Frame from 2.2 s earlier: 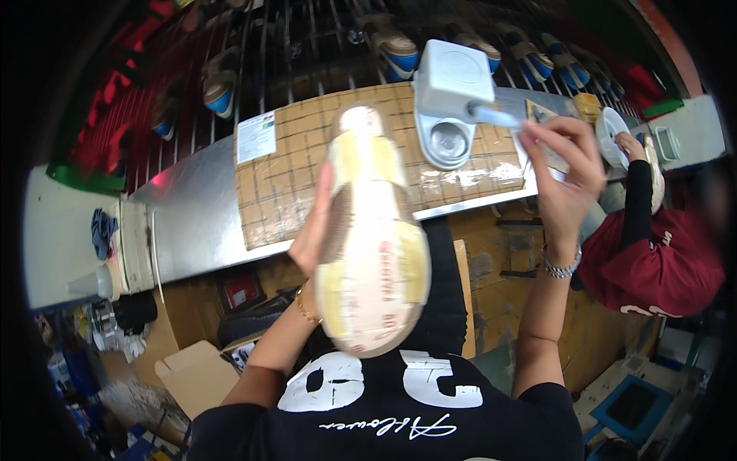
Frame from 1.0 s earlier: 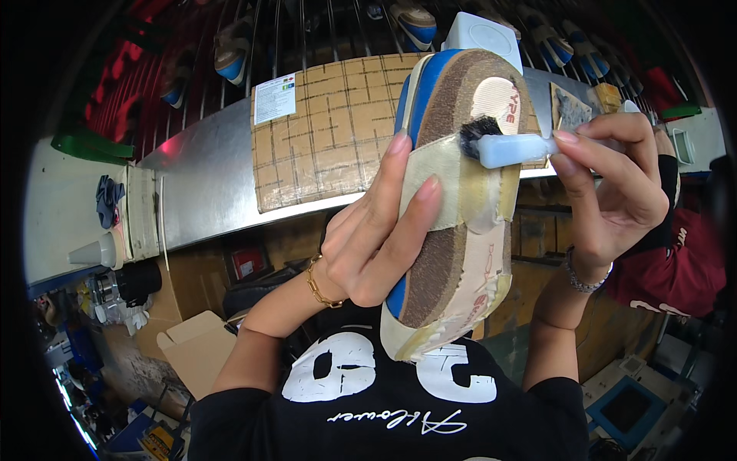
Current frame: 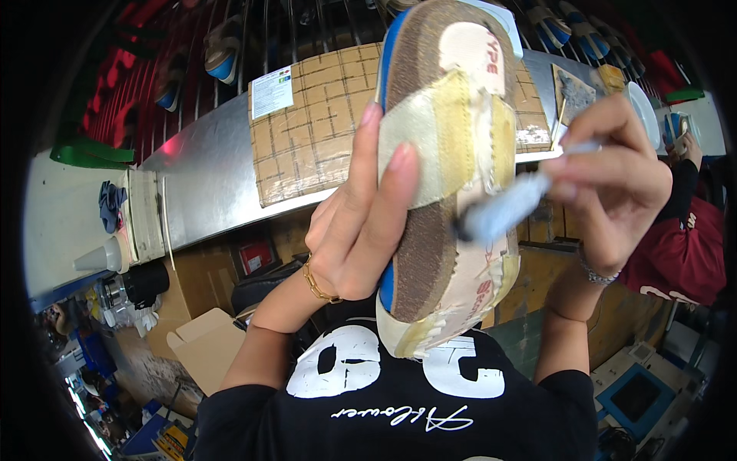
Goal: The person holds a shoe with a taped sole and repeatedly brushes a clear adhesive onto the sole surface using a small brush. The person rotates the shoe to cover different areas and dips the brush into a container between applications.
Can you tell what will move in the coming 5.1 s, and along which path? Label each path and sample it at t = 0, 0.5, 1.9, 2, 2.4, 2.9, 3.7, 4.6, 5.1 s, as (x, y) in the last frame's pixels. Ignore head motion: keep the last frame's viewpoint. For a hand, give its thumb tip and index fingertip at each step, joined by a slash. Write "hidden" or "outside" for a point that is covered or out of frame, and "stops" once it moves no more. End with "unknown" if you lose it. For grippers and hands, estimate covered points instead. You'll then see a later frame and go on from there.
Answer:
blue and cream sandal with cork sole: (447, 179) (430, 156) (418, 173) (420, 170) (388, 144) (392, 149) (400, 167) (381, 141) (376, 162)
small glue brush with pale blue handle: (524, 196) (504, 138) (484, 256) (491, 232) (471, 195) (463, 198) (466, 271) (440, 269) (450, 290)
left hand: (411, 181)/(414, 128) (385, 147)/(380, 107) (376, 140)/(339, 86) (384, 137)/(332, 76) (385, 119)/(304, 64) (384, 115)/(310, 56) (390, 136)/(331, 57) (365, 132)/(306, 62) (369, 137)/(336, 72)
right hand: (555, 171)/(550, 142) (542, 153)/(547, 122) (512, 247)/(514, 223) (521, 189)/(519, 161) (494, 197)/(494, 172) (485, 198)/(495, 172) (487, 270)/(488, 240) (474, 279)/(463, 262) (479, 270)/(467, 258)

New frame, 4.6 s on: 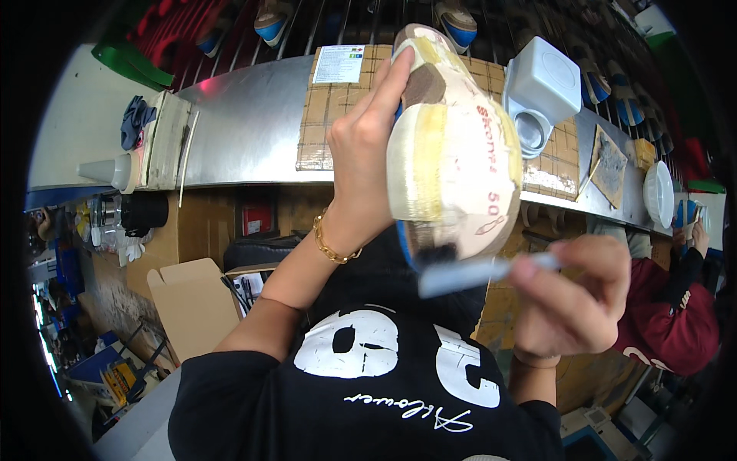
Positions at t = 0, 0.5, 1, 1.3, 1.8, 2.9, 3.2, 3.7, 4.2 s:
blue and cream sandal with cork sole: (449, 144) (434, 161) (424, 169) (424, 170) (395, 120) (494, 180) (505, 184) (513, 193) (510, 195)
small glue brush with pale blue handle: (484, 272) (485, 293) (506, 273) (512, 261) (550, 149) (535, 164) (561, 143) (571, 183) (563, 212)
left hand: (434, 131)/(407, 49) (434, 137)/(425, 68) (436, 139)/(424, 75) (437, 143)/(425, 80) (330, 115)/(359, 83) (457, 119)/(500, 148) (472, 152)/(500, 173) (472, 167)/(506, 177) (472, 142)/(524, 176)
right hand: (504, 290)/(514, 268) (508, 283)/(515, 267) (519, 255)/(530, 234) (520, 244)/(530, 225) (563, 164)/(564, 156) (557, 173)/(571, 155) (587, 164)/(599, 149) (584, 191)/(601, 174) (572, 217)/(592, 193)

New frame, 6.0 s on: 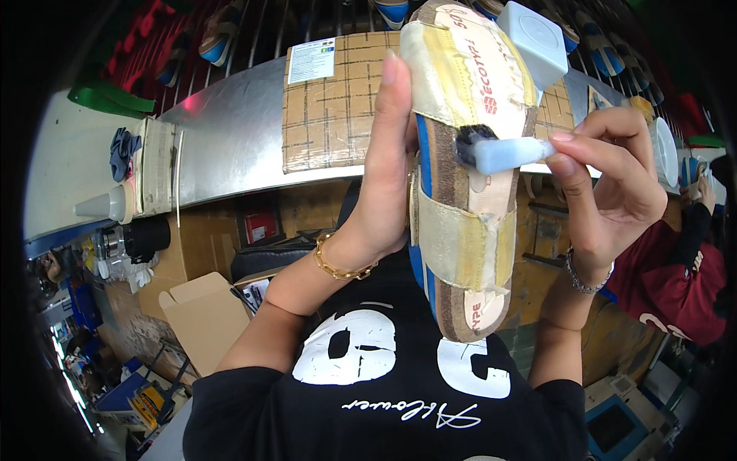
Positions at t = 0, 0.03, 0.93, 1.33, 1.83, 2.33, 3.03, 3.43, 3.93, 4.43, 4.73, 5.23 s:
blue and cream sandal with cork sole: (470, 167) (470, 168) (449, 156) (436, 152) (348, 110) (335, 109) (413, 121) (433, 139) (428, 147) (413, 128) (285, 41) (263, 5)
small glue brush with pale blue handle: (524, 151) (524, 154) (513, 202) (509, 246) (513, 206) (491, 229) (481, 265) (470, 236) (477, 248) (483, 38) (569, 106) (545, 124)
left hand: (374, 51)/(491, 67) (376, 52)/(493, 67) (335, 45)/(462, 51) (334, 107)/(338, 34) (205, 143)/(249, 48) (212, 160)/(216, 58) (320, 32)/(424, 30) (361, 36)/(462, 47) (356, 29)/(445, 39) (341, 60)/(418, 69) (244, 35)/(290, 22) outside
right hand: (548, 155)/(557, 131) (548, 157)/(556, 132) (537, 211)/(539, 172) (533, 254)/(536, 213) (529, 212)/(544, 186) (507, 244)/(525, 212) (498, 250)/(502, 233) (491, 237)/(491, 218) (488, 242)/(491, 218) (512, 61)/(511, 45) (572, 120)/(576, 109) (550, 133)/(548, 124)

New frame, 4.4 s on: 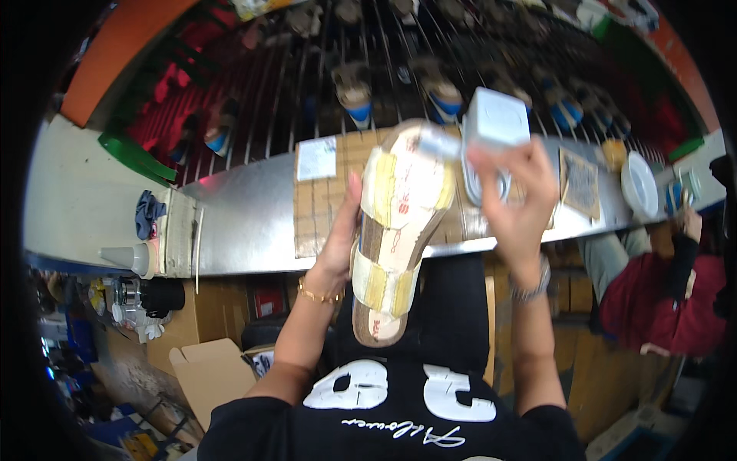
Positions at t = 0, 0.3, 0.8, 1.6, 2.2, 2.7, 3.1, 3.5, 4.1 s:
blue and cream sandal with cork sole: (400, 230) (296, 145) (271, 111) stops
blue and cream sandal with cork sole: (355, 95) (355, 95) (355, 95) (334, 211) (335, 197) (410, 263) (452, 259) (457, 266) (450, 262)
small glue brush with pale blue handle: (451, 148) (532, 187) (516, 206) (520, 193) (503, 191) (530, 170) (499, 219) (518, 205) (507, 259)
left hand: (342, 175)/(404, 177) (262, 134)/(300, 126) (290, 87)/(318, 96) (297, 211)/(325, 147) (302, 285)/(276, 174) (421, 257)/(375, 203) (437, 254)/(416, 198) (423, 250)/(411, 200) (416, 241)/(395, 192)
right hand: (476, 163)/(474, 151) (535, 200)/(539, 188) (520, 214)/(518, 205) (533, 201)/(534, 190) (520, 197)/(520, 191) (548, 184)/(553, 169) (521, 230)/(526, 210) (543, 214)/(550, 195) (533, 264)/(529, 239)

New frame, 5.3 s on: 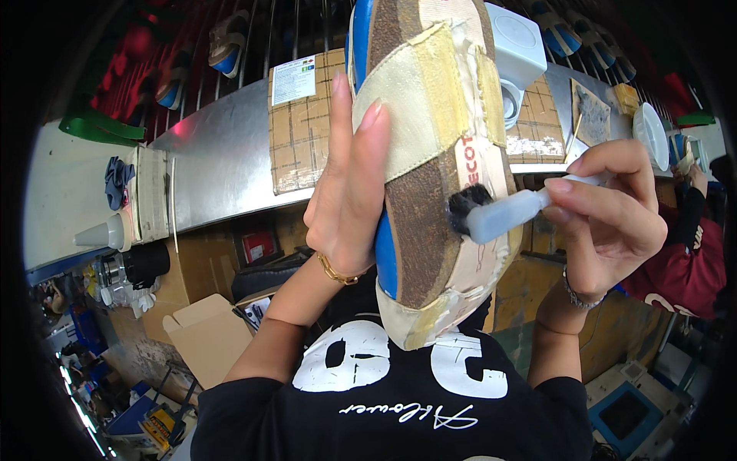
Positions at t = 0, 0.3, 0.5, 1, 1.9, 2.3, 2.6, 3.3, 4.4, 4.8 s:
blue and cream sandal with cork sole: (438, 173) (431, 171) (431, 169) (405, 143) (417, 155) (420, 165) (389, 141) (392, 133) (381, 160) (374, 175)
small glue brush with pale blue handle: (521, 206) (508, 244) (496, 261) (485, 202) (478, 248) (474, 311) (473, 234) (471, 250) (462, 288) (476, 261)
left hand: (395, 156)/(364, 85) (407, 146)/(362, 81) (422, 140)/(369, 74) (412, 110)/(327, 62) (398, 99)/(335, 40) (389, 112)/(349, 50) (382, 109)/(309, 49) (379, 92)/(303, 39) (390, 114)/(356, 51) (397, 121)/(363, 49)
right hand: (541, 213)/(552, 181) (522, 248)/(534, 223) (513, 264)/(524, 247) (511, 208)/(517, 180) (504, 251)/(499, 222) (502, 293)/(502, 274) (486, 240)/(491, 213) (504, 289)/(494, 249) (491, 267)/(481, 258) (493, 239)/(490, 218)

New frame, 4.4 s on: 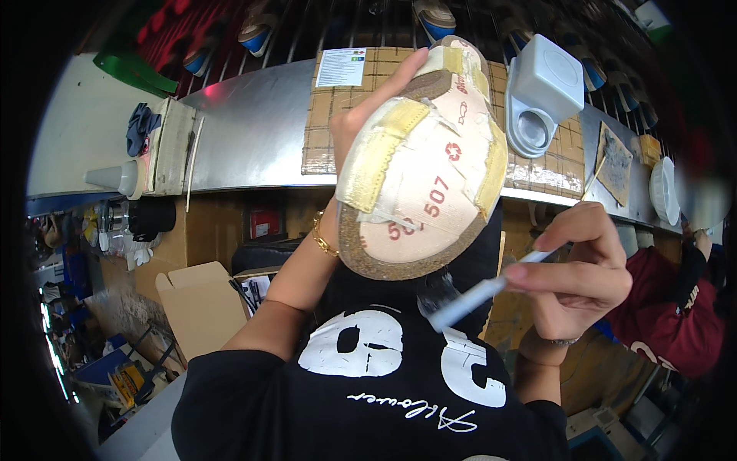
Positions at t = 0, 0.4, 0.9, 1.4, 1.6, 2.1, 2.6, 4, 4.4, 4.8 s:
blue and cream sandal with cork sole: (423, 159) (417, 171) (374, 118) (380, 141) (406, 153) (498, 184) (503, 188) (471, 174) (482, 183) (472, 183)
small glue brush with pale blue handle: (484, 292) (501, 269) (566, 146) (549, 151) (563, 140) (546, 151) (559, 176) (522, 164) (529, 168) (519, 214)
left hand: (441, 118)/(422, 52) (449, 126)/(431, 52) (365, 142)/(354, 94) (311, 81)/(430, 84) (343, 95)/(423, 107) (458, 139)/(500, 166) (465, 169)/(497, 173) (399, 76)/(495, 94) (416, 73)/(505, 103) (394, 68)/(505, 100)
right hand: (510, 277)/(510, 265) (517, 252)/(523, 231) (576, 161)/(578, 148) (563, 154)/(557, 159) (573, 150)/(570, 146) (567, 169)/(582, 147) (581, 188)/(594, 168) (545, 185)/(558, 166) (558, 181)/(567, 162) (544, 219)/(551, 193)

